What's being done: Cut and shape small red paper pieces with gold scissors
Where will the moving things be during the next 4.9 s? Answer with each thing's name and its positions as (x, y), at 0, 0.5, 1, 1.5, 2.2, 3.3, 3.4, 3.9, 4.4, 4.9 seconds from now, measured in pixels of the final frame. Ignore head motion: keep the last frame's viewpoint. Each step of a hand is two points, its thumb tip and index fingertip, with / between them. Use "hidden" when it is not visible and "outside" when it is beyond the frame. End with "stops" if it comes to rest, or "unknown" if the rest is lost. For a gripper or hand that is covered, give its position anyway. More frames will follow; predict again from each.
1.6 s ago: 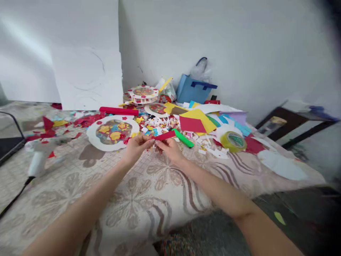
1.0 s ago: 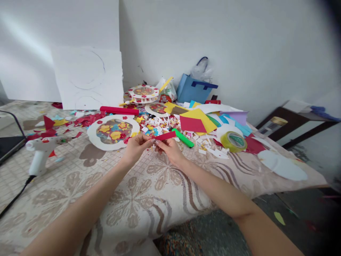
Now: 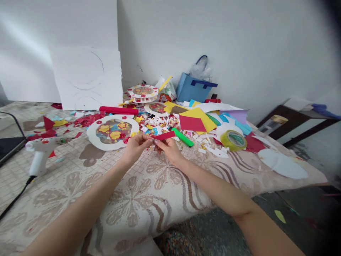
red paper strip: (165, 136) (165, 135) (164, 135) (164, 136) (163, 136) (160, 135) (157, 133) stops
gold scissors: hidden hidden hidden hidden hidden hidden (172, 147) (171, 140) (171, 130) (173, 136)
right hand: (155, 140)/(154, 143) (156, 139)/(155, 143) (156, 139)/(154, 142) (154, 142)/(153, 144) (154, 143)/(153, 144) (156, 143)/(156, 145) (164, 140)/(166, 141) (175, 146)/(172, 140) (170, 131)/(173, 132) (168, 131)/(171, 135)

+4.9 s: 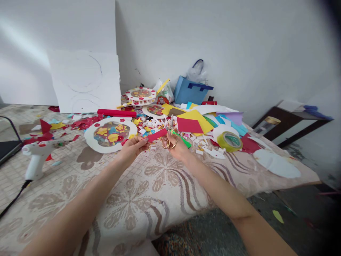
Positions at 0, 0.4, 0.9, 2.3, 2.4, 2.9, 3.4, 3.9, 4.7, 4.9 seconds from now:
red paper strip: (157, 135) (157, 137) (147, 123) (154, 130) (154, 130) (154, 130) (153, 131) (152, 141) stops
gold scissors: (170, 139) (173, 136) (157, 149) (154, 148) (154, 148) (154, 148) (154, 148) (163, 143) hidden hidden
small red paper piece: hidden hidden hidden hidden hidden hidden hidden (146, 145) (153, 148) (153, 148)
left hand: (150, 140)/(145, 143) (150, 140)/(148, 143) (139, 132)/(138, 134) (144, 135)/(143, 138) (145, 135)/(143, 138) (145, 135)/(143, 138) (145, 135)/(143, 138) (149, 141)/(146, 144) (155, 148)/(153, 151) (155, 148)/(153, 151)
right hand: (165, 134)/(169, 138) (166, 132)/(168, 137) (152, 151)/(157, 155) (150, 150)/(157, 157) (150, 150)/(157, 158) (151, 150)/(158, 158) (150, 151)/(156, 158) (164, 146)/(168, 147) (156, 150)/(156, 152) (156, 151)/(156, 153)

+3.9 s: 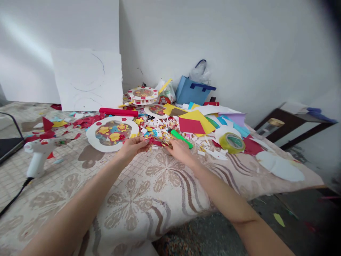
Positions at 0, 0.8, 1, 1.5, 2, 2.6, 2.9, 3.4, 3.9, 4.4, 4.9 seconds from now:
small red paper piece: (148, 144) (155, 148) (155, 147) (153, 146) (154, 147) (155, 148) (155, 148) (158, 146) stops
left hand: (151, 141)/(147, 143) (156, 147)/(154, 150) (156, 148)/(154, 151) (153, 147)/(153, 148) (154, 146)/(153, 148) (156, 150)/(154, 149) (155, 151)/(154, 147) (156, 151)/(156, 147) (157, 147)/(155, 146) stops
right hand: (166, 146)/(169, 147) (158, 150)/(158, 152) (157, 151)/(157, 153) (156, 147)/(157, 151) (156, 149)/(156, 150) (158, 150)/(158, 151) (160, 149)/(157, 144) (162, 147)/(157, 144) (158, 145)/(160, 145) stops

